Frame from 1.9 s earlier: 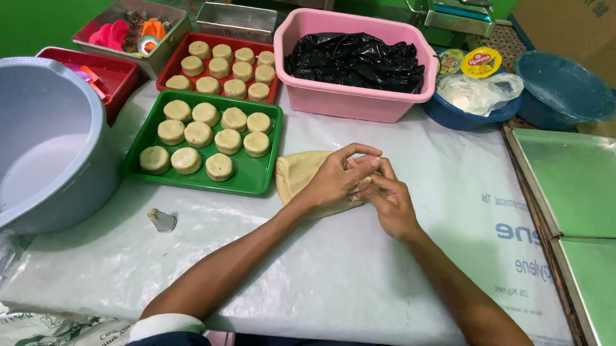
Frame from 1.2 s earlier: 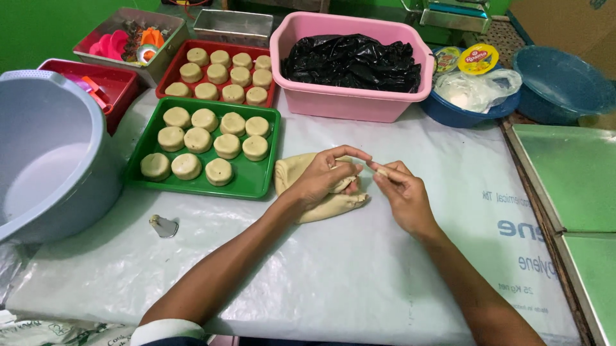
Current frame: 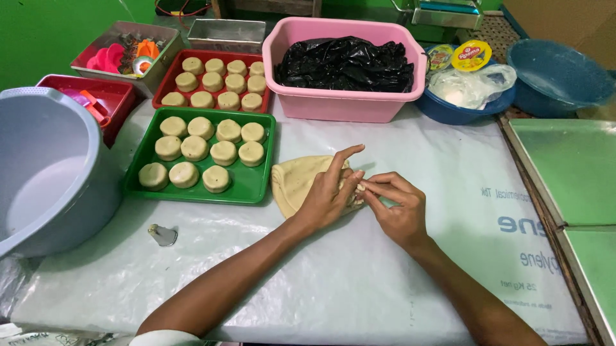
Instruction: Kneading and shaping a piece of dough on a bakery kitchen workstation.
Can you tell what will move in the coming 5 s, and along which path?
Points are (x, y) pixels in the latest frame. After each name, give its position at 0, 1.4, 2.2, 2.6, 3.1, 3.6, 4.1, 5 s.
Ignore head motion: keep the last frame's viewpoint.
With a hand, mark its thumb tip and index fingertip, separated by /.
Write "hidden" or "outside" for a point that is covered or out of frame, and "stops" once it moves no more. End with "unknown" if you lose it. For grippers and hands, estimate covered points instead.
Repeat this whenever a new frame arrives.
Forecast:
small piece of pale dough: (344, 180) (330, 182) (326, 175) (333, 167) (334, 169) (330, 168) (328, 165) (331, 170)
left hand: (358, 175)/(363, 146) (335, 150)/(342, 161) (345, 166)/(343, 161) (356, 176)/(347, 151) (365, 180)/(355, 166) (352, 161)/(344, 183) (350, 165)/(354, 159) (355, 160)/(342, 191)
right hand: (360, 190)/(360, 179) (349, 205)/(349, 192) (357, 207)/(350, 200) (358, 213)/(357, 197) (366, 207)/(357, 199) (376, 206)/(363, 180) (377, 189)/(370, 170) (377, 187)/(371, 177)

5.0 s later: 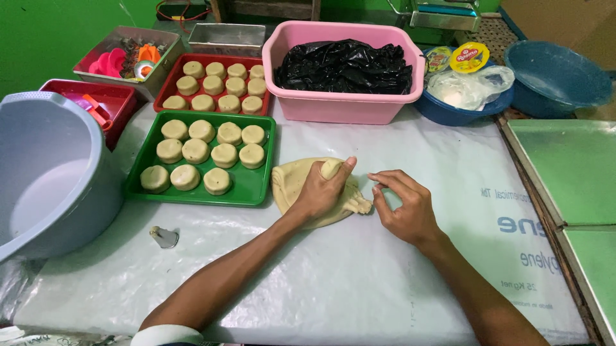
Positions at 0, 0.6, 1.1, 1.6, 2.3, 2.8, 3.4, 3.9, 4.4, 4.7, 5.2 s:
small piece of pale dough: (331, 170) (331, 169) (339, 176) (361, 198) (362, 191) (364, 191) (365, 192) (335, 174) (335, 175) (339, 174) (341, 181)
left hand: (355, 160)/(342, 190) (347, 156)/(338, 191) (359, 176)/(348, 200) (367, 199)/(347, 206) (372, 195)/(351, 206) (375, 198)/(353, 205) (375, 196)/(354, 205) (347, 166)/(348, 194) (331, 151)/(348, 173) (340, 157)/(350, 178) (341, 159)/(350, 193)
right hand: (377, 186)/(371, 177) (375, 188)/(368, 180) (375, 187)/(370, 175) (362, 199)/(358, 187) (372, 185)/(367, 180) (373, 188)/(372, 174) (370, 189)/(366, 184) (386, 174)/(383, 168) (359, 196)/(358, 188) (359, 202)/(353, 192) (363, 196)/(358, 187)

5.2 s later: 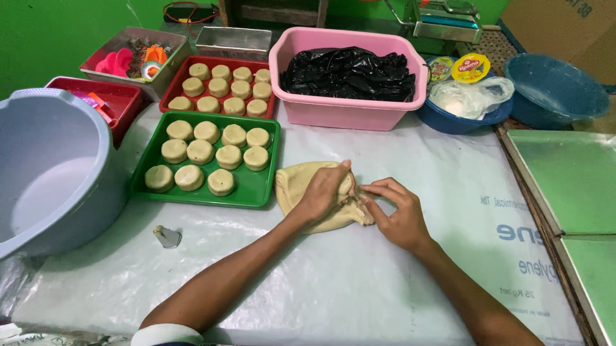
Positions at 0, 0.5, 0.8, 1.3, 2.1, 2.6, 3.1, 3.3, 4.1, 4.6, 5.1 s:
small piece of pale dough: (345, 183) (347, 174) (366, 185) (342, 184) (325, 170) (328, 169) (357, 183) (388, 184) (341, 189) (377, 197) (380, 197)
left hand: (345, 161)/(353, 195) (329, 144)/(365, 163) (325, 149)/(379, 165) (317, 132)/(356, 123) (353, 165)/(355, 155) (338, 146)/(343, 186) (314, 141)/(371, 169) (310, 141)/(359, 149) (315, 175)/(334, 126) (395, 234)/(367, 150) (332, 168)/(319, 117)
right hand: (366, 198)/(361, 190) (371, 192)/(375, 167) (356, 182)/(353, 163) (343, 168)/(334, 179) (349, 176)/(358, 134) (352, 181)/(348, 151) (345, 172)/(340, 161) (376, 156)/(363, 165) (353, 176)/(345, 141) (413, 162)/(395, 119) (364, 190)/(339, 158)

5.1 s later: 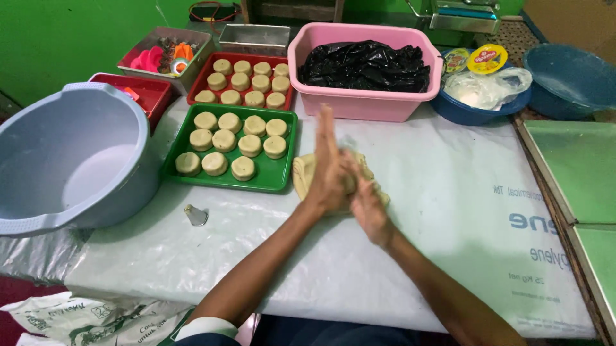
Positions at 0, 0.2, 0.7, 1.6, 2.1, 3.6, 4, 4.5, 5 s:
small piece of pale dough: (388, 188) (389, 188) (342, 174) (350, 159) (360, 170) (362, 176) (362, 175) (358, 167) (355, 173)
left hand: (341, 159)/(329, 110) (409, 227)/(379, 148) (340, 151)/(310, 105) (361, 147)/(358, 141) (368, 166)/(349, 137) (366, 166)/(350, 136) (370, 175)/(354, 146) (367, 174)/(348, 132) (360, 168)/(348, 137)
right hand: (373, 181)/(349, 150) (439, 148)/(406, 109) (376, 171)/(343, 146) (347, 177)/(356, 141) (348, 180)/(352, 143) (335, 186)/(348, 158) (338, 184)/(343, 163) (349, 185)/(350, 143) (340, 187)/(342, 154)

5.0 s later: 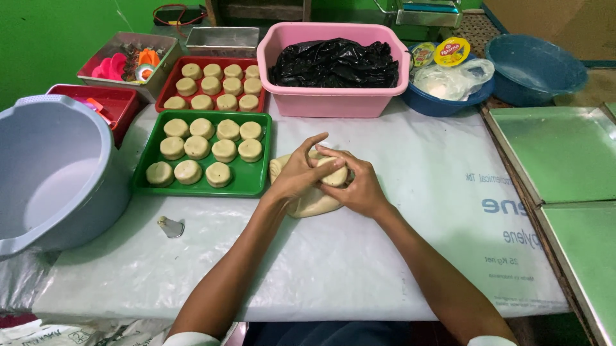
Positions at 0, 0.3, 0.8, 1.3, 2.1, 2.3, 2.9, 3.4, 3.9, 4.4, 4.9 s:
small piece of pale dough: (333, 171) (335, 175) (339, 173) (348, 168) (328, 164) (327, 166) (325, 164) (323, 162) (324, 166) (338, 170) (339, 172)
left hand: (338, 166)/(324, 135) (344, 180)/(330, 135) (335, 158)/(321, 137) (345, 168)/(333, 144) (345, 178)/(333, 139) (341, 184)/(331, 140) (342, 179)/(329, 135) (336, 179)/(327, 138) (331, 147)/(317, 122) (341, 168)/(318, 127) (346, 178)/(331, 131)
right hand: (318, 186)/(318, 152) (320, 190)/(321, 161) (318, 187)/(325, 156) (330, 181)/(332, 161) (329, 172)/(321, 160) (328, 178)/(318, 165) (325, 174)/(317, 158) (323, 181)/(315, 159) (316, 183)/(320, 149) (325, 182)/(336, 136) (323, 187)/(323, 148)

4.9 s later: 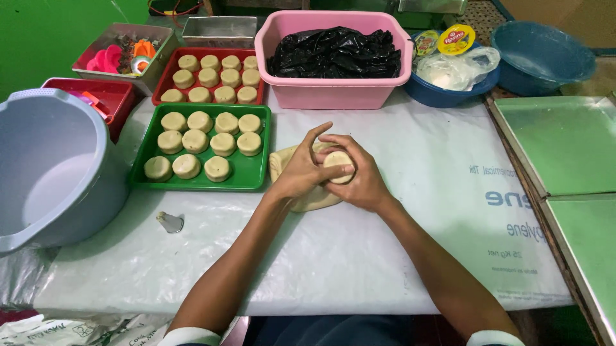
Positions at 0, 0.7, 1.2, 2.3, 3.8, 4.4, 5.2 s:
small piece of pale dough: (338, 166) (341, 170) (340, 171) (342, 171) (327, 158) (324, 158) (317, 161)
left hand: (345, 172)/(329, 125) (349, 180)/(333, 128) (346, 172)/(329, 129) (345, 167)/(330, 128) (348, 170)/(341, 135) (345, 177)/(338, 135) (316, 137)/(321, 124)
right hand: (321, 181)/(321, 142) (323, 179)/(323, 162) (323, 179)/(324, 164) (321, 178)/(321, 156) (330, 165)/(331, 150) (327, 171)/(319, 149) (313, 185)/(321, 138)

